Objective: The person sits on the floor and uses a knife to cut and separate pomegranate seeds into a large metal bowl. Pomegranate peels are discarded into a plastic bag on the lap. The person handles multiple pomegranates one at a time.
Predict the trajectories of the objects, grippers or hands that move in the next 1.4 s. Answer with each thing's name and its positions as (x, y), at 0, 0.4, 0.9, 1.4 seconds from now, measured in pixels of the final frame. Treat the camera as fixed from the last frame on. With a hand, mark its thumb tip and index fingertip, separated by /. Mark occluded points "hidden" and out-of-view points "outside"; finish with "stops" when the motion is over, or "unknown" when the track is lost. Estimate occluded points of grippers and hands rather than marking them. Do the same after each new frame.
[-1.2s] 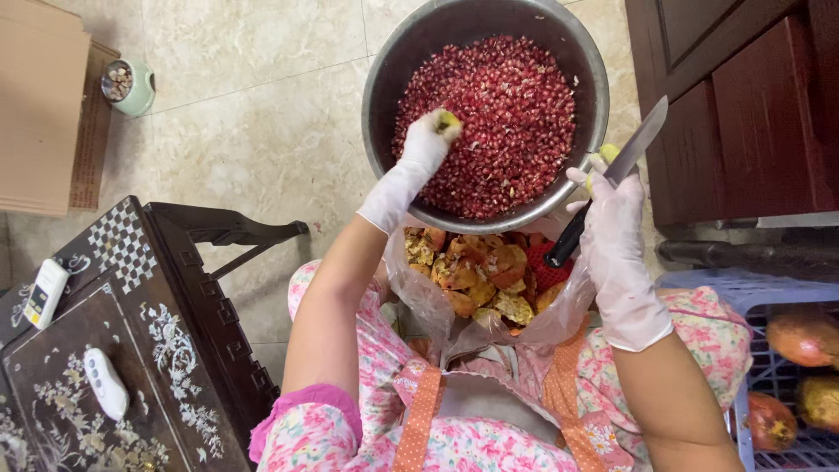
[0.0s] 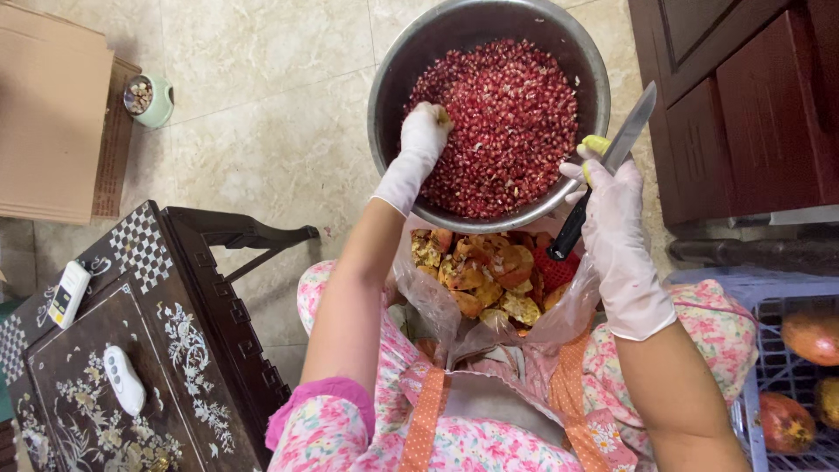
black-handled knife: (607, 167) (603, 164) (592, 160) (522, 148)
left hand: (450, 125)/(445, 122) (476, 151)/(475, 150) (456, 153)/(458, 150) (453, 165)/(461, 146)
right hand: (591, 162)/(591, 145) (591, 159)/(589, 142) (581, 151)/(578, 136) (533, 179)/(543, 141)

